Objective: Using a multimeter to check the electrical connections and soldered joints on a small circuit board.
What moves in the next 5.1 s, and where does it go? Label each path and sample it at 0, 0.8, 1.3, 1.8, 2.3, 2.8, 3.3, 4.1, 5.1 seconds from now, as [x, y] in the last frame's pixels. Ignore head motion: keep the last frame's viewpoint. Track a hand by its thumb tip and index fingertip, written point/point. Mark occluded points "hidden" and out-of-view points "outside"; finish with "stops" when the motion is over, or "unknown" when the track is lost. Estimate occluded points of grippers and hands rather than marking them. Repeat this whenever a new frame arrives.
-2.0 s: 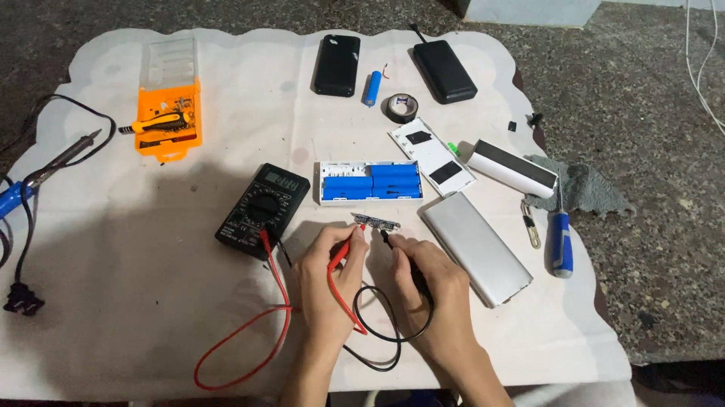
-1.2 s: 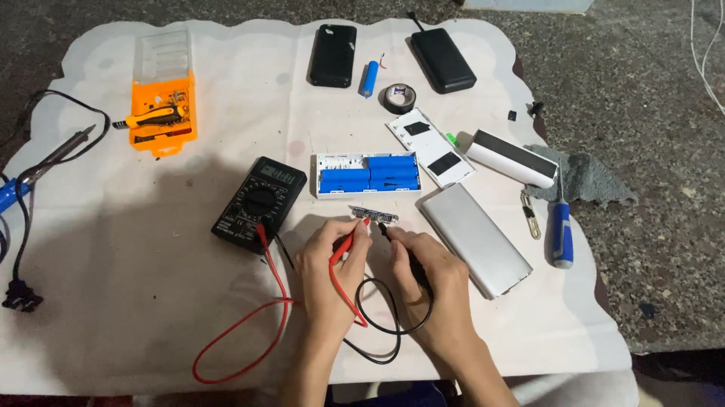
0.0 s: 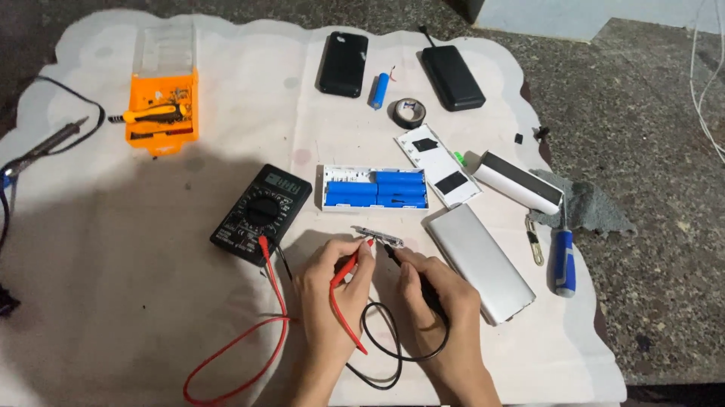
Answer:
red multimeter probe: [348, 266] [344, 268] [340, 273] [339, 275] [340, 274] [338, 276] [340, 274] [331, 269] [341, 263]
black multimeter probe: [410, 272] [418, 274] [420, 282] stops
left hand: [367, 249]/[364, 255] [362, 251]/[360, 255] [359, 252]/[357, 260] [358, 257]/[358, 262] [360, 253]/[357, 262] [358, 256]/[357, 263] [360, 255]/[356, 266] [348, 247]/[348, 249] [356, 247]/[356, 251]
right hand: [406, 268]/[391, 255] [412, 270]/[396, 259] [412, 273]/[399, 264] [415, 276]/[400, 263] [414, 277]/[398, 263] [413, 278]/[397, 263] [414, 278]/[397, 263] [415, 278]/[398, 263] [416, 283]/[399, 269]

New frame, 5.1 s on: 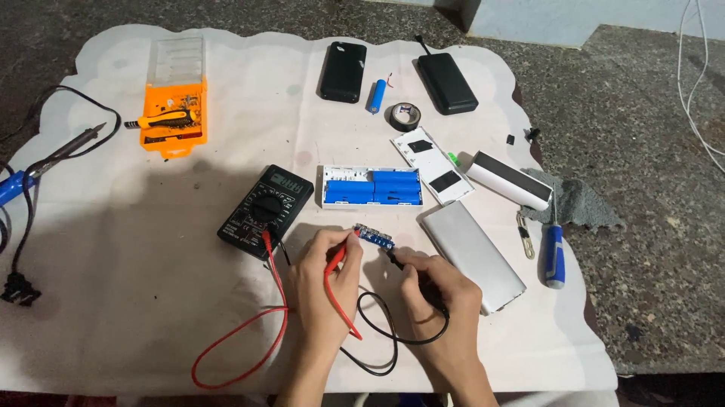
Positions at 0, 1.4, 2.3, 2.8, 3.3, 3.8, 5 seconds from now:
red multimeter probe: [339, 254] [354, 262] [358, 261] [355, 260] [351, 258] [345, 258] [338, 264]
black multimeter probe: [412, 274] [422, 268] [422, 266] [418, 254] [416, 254] [405, 248] [412, 261]
small blue circuit board: [375, 237] [377, 228] [377, 228] [376, 223] [373, 221] [372, 223] [371, 236]
left hand: [353, 239]/[353, 243] [372, 246]/[373, 245] [377, 242]/[377, 241] [376, 243]/[375, 238] [369, 241]/[368, 245] [362, 238]/[363, 241] [357, 247]/[357, 255]
right hand: [409, 271]/[393, 259] [419, 264]/[403, 252] [417, 259]/[402, 251] [409, 250]/[398, 237] [409, 251]/[397, 239] [396, 238]/[385, 226] [403, 253]/[388, 249]

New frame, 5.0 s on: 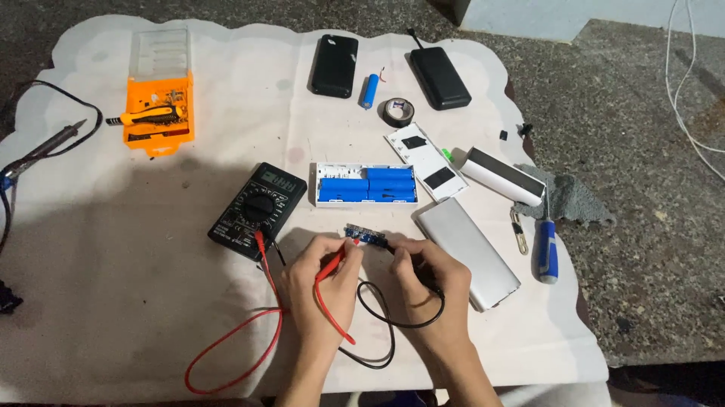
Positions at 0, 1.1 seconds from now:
right hand: [398, 252]/[383, 248] [401, 255]/[389, 268]

